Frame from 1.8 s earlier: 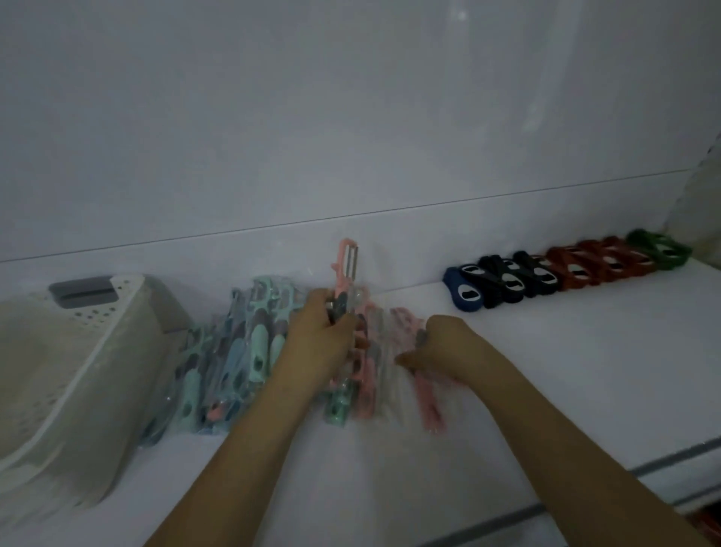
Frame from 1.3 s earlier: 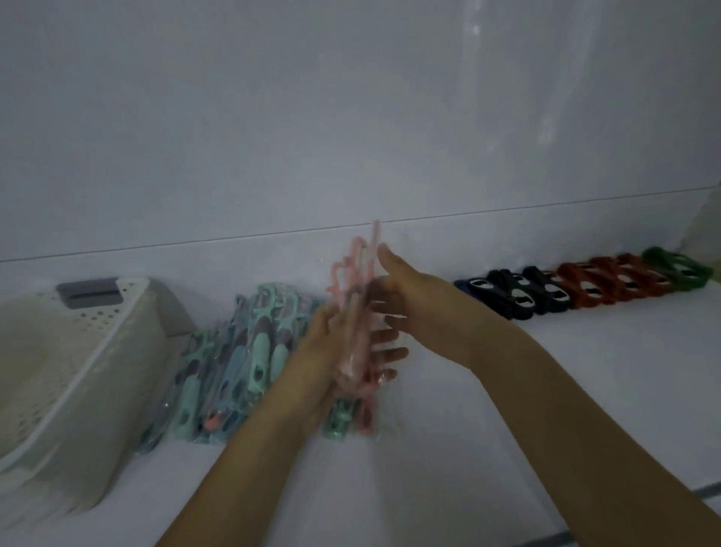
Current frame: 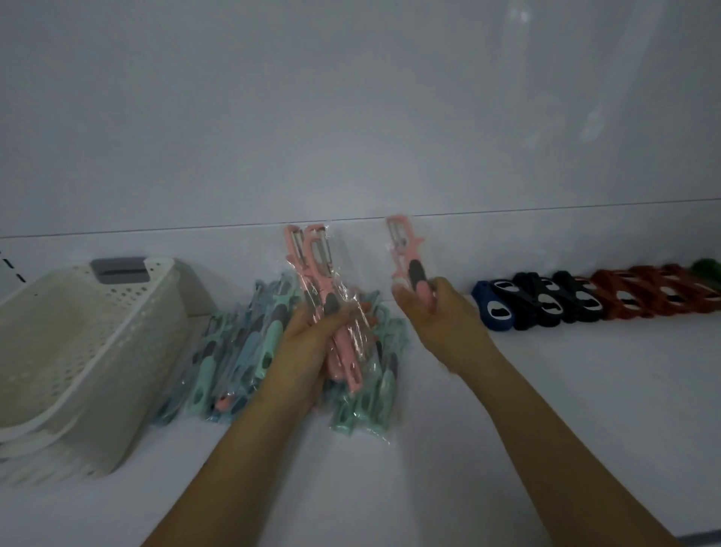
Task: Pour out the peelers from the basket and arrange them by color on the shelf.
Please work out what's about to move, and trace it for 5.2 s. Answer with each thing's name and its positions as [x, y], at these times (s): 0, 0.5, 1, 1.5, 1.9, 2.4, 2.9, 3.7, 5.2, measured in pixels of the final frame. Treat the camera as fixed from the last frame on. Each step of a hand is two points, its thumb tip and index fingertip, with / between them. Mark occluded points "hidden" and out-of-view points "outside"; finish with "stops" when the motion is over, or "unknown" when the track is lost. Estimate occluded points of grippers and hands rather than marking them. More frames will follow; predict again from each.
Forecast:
bunch of wrapped pink peelers: [327, 302] [286, 298] [260, 298] [253, 299] [245, 302] [279, 308] [257, 308] [287, 301] [542, 328]
wrapped pink peeler: hidden hidden [328, 326] [328, 326] [332, 346] [292, 321] hidden hidden hidden
small bunch of pink peelers: hidden hidden hidden hidden hidden [324, 360] [322, 354] [395, 319] hidden
bunch of wrapped green peelers: [377, 383] [377, 383] [376, 386] [377, 384] [404, 381] stops
left hand: [348, 308]/[351, 304] [311, 290]/[311, 293] [280, 295]/[271, 290] [274, 299]/[273, 295] [267, 305]/[265, 295] [296, 325]/[295, 307] [275, 316]/[266, 293] [310, 305]/[310, 300] [581, 365]/[578, 366]
right hand: [399, 281]/[413, 299] [380, 247]/[348, 259] [324, 326]/[368, 342] [351, 325]/[376, 296] [310, 387]/[344, 298] [304, 333]/[304, 311] [294, 374]/[339, 310] [366, 303]/[372, 295] [667, 308]/[673, 280]

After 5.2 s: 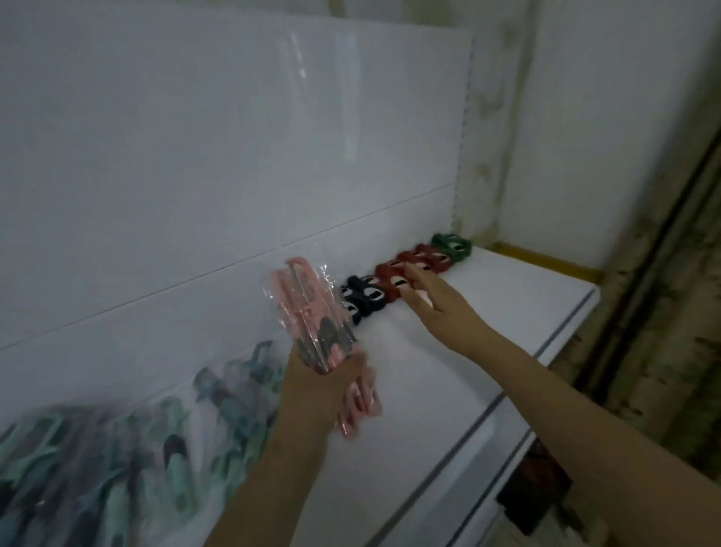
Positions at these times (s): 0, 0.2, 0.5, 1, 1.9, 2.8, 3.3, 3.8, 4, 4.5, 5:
bunch of wrapped pink peelers: [327, 338] [423, 319] [499, 284] [518, 274] [519, 285] hidden hidden hidden hidden hidden hidden
wrapped pink peeler: hidden hidden hidden hidden hidden hidden hidden [140, 475] [144, 461] [175, 413] [155, 369]
bunch of wrapped green peelers: [242, 434] [242, 434] [242, 434] [242, 434] [242, 434] [242, 434] [254, 441] [249, 445] [257, 430] [273, 385] [262, 395]
left hand: [362, 354]/[359, 356] [453, 339]/[447, 329] [524, 297]/[515, 290] [523, 265]/[529, 281] [526, 283]/[496, 269] outside outside outside outside outside/[91, 537] outside/[73, 531]
right hand: [402, 286]/[407, 263] [496, 282]/[496, 267] [537, 254]/[528, 246] [516, 260]/[503, 245] [513, 257]/[496, 243] outside/[109, 511] [159, 498]/[119, 480] [139, 495]/[171, 453] [140, 519]/[164, 451] [211, 449]/[209, 427] [182, 343]/[207, 362]

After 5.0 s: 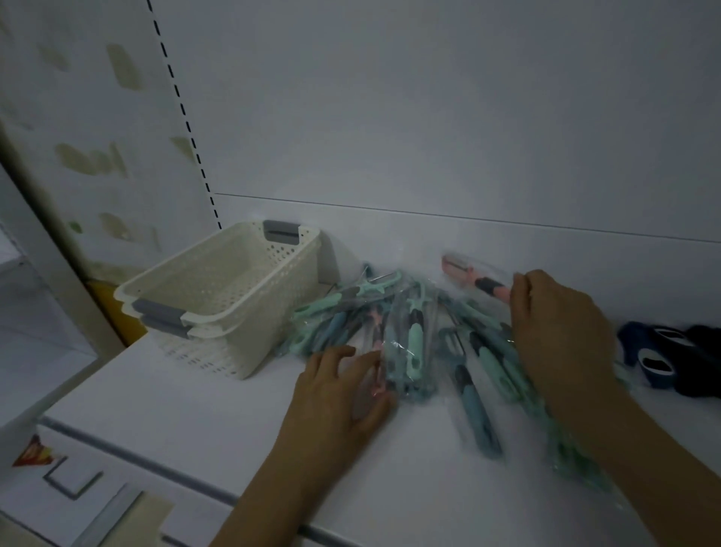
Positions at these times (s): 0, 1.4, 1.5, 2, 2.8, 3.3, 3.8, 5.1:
wrapped pink peeler: [487, 285] [461, 308] [464, 310] [426, 334] [455, 323] [460, 316] [484, 299] outside
wrapped pink peeler: [377, 347] [431, 321] [441, 326] hidden hidden hidden hidden hidden
wrapped pink peeler: hidden hidden hidden hidden hidden [393, 324] [448, 303] hidden
left hand: [392, 395]/[384, 353] [409, 381]/[405, 332] [407, 388]/[404, 336] [395, 410]/[392, 371] [377, 373]/[366, 355] [403, 333]/[403, 337] [431, 342]/[434, 333] outside
right hand: [523, 277]/[530, 309] [431, 307]/[419, 316] [430, 321]/[424, 327] [415, 354]/[423, 334] [444, 343]/[455, 340] [450, 323]/[446, 322] [461, 288]/[441, 288] outside

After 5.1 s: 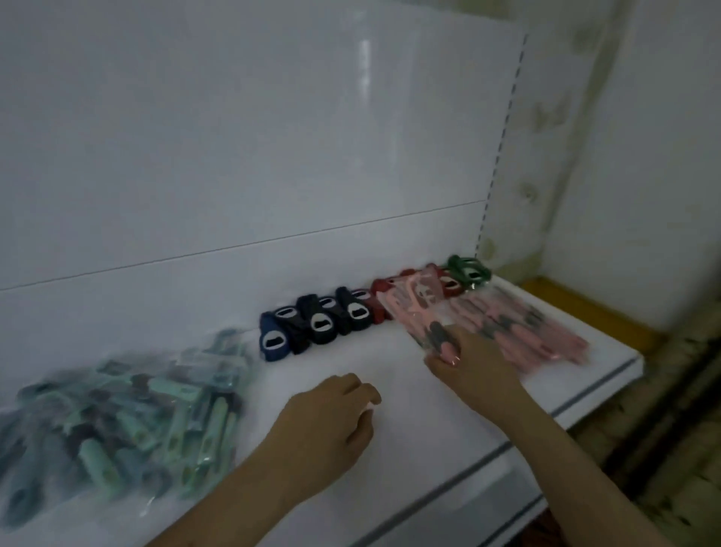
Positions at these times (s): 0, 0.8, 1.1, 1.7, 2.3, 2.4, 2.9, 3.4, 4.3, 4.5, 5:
bunch of wrapped pink peelers: [520, 327] [565, 315] [564, 312] [604, 304] [512, 334] [512, 334] hidden hidden hidden hidden hidden
bunch of wrapped blue peelers: hidden hidden hidden hidden hidden hidden hidden [3, 451] [3, 471] [18, 461] [38, 445]
wrapped blue peeler: hidden hidden hidden hidden hidden hidden hidden [144, 454] [147, 449] [122, 421] [70, 442]
left hand: [370, 407]/[383, 394] [599, 371]/[543, 306] [596, 353]/[541, 309] [555, 337]/[513, 298] [270, 437]/[252, 422] [214, 446]/[188, 438] [92, 434]/[105, 452] [6, 408]/[12, 418] [24, 438]/[8, 431] [33, 426]/[14, 424] [33, 401]/[37, 402]
right hand: [426, 354]/[435, 344] [560, 306]/[552, 290] [556, 315]/[542, 294] [564, 287]/[544, 273] [276, 290]/[267, 267] [225, 340]/[227, 309] [206, 350]/[207, 345] [121, 416]/[154, 393] [142, 487]/[169, 443] [139, 445]/[148, 425] [39, 402]/[35, 372]

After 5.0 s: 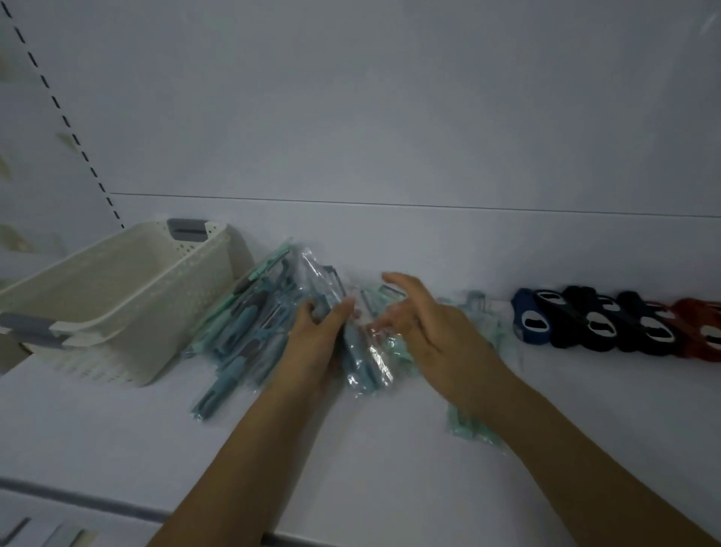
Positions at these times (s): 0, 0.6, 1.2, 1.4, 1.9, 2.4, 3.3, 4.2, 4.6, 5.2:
bunch of wrapped blue peelers: [347, 329] [346, 341] [348, 338] [359, 342] [250, 345] [270, 333] [277, 316] [250, 325] [189, 351] [187, 360]
wrapped blue peeler: [475, 318] [474, 342] [474, 271] [352, 301] hidden hidden hidden hidden hidden hidden
pair of wrapped blue peelers: hidden hidden hidden hidden [348, 332] [346, 333] [331, 293] hidden hidden hidden
pair of wrapped blue peelers: hidden hidden hidden hidden hidden hidden hidden hidden [264, 334] [309, 333]
bunch of green and blue peelers: [242, 305] [242, 305] [242, 305] [242, 305] [242, 305] [242, 305] [242, 305] [242, 305] [242, 305] [258, 304]
left hand: [356, 296]/[348, 297] [365, 312]/[352, 301] [370, 303]/[368, 303] [371, 295]/[385, 300] [280, 329]/[253, 307] [302, 368]/[267, 319] [300, 319]/[291, 291] [285, 319]/[286, 304] [223, 350]/[221, 332] [216, 358]/[216, 336]
right hand: [391, 302]/[378, 276] [451, 326]/[493, 334] [463, 277]/[467, 289] [389, 259]/[364, 292] [383, 342]/[391, 288] [339, 333]/[356, 318] [297, 281]/[304, 277] [277, 317]/[265, 292] [294, 322]/[274, 321] [268, 336]/[289, 285]

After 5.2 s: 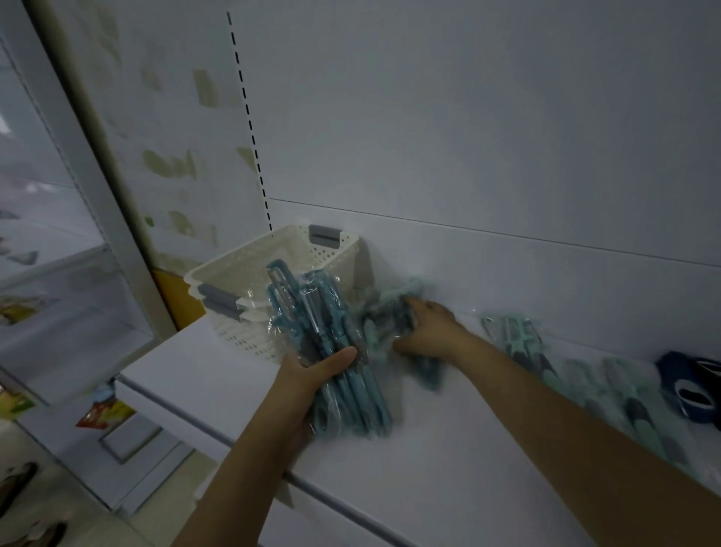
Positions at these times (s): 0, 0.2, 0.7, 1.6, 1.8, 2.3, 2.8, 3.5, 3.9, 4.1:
bunch of wrapped blue peelers: [330, 352] [330, 351] [329, 351] [415, 344] [450, 350] [659, 410] outside outside stops
pair of wrapped blue peelers: [419, 350] [436, 348] [475, 370] [483, 336] [493, 340] hidden hidden hidden hidden hidden
wrapped blue peeler: hidden hidden hidden hidden hidden [452, 369] [452, 369] [452, 369] [443, 375] [416, 362]
bunch of wrapped green peelers: [527, 359] [527, 359] [527, 359] [527, 359] [527, 359] [527, 359] [527, 359] [527, 359] [537, 374] [521, 363]
bunch of green and blue peelers: [385, 314] [382, 314] [374, 331] stops
left hand: [356, 355]/[351, 336] [359, 354]/[351, 336] [354, 355]/[350, 336] [458, 355]/[441, 330] [487, 364]/[481, 339] outside/[714, 419] outside outside [573, 472]/[499, 397] [464, 417]/[452, 391]
right hand: [384, 344]/[403, 299] [378, 328]/[393, 300] [441, 350]/[454, 337] [466, 354]/[461, 335] [486, 332]/[468, 335] outside/[691, 377] outside outside [557, 436]/[538, 369] [492, 394]/[501, 382]

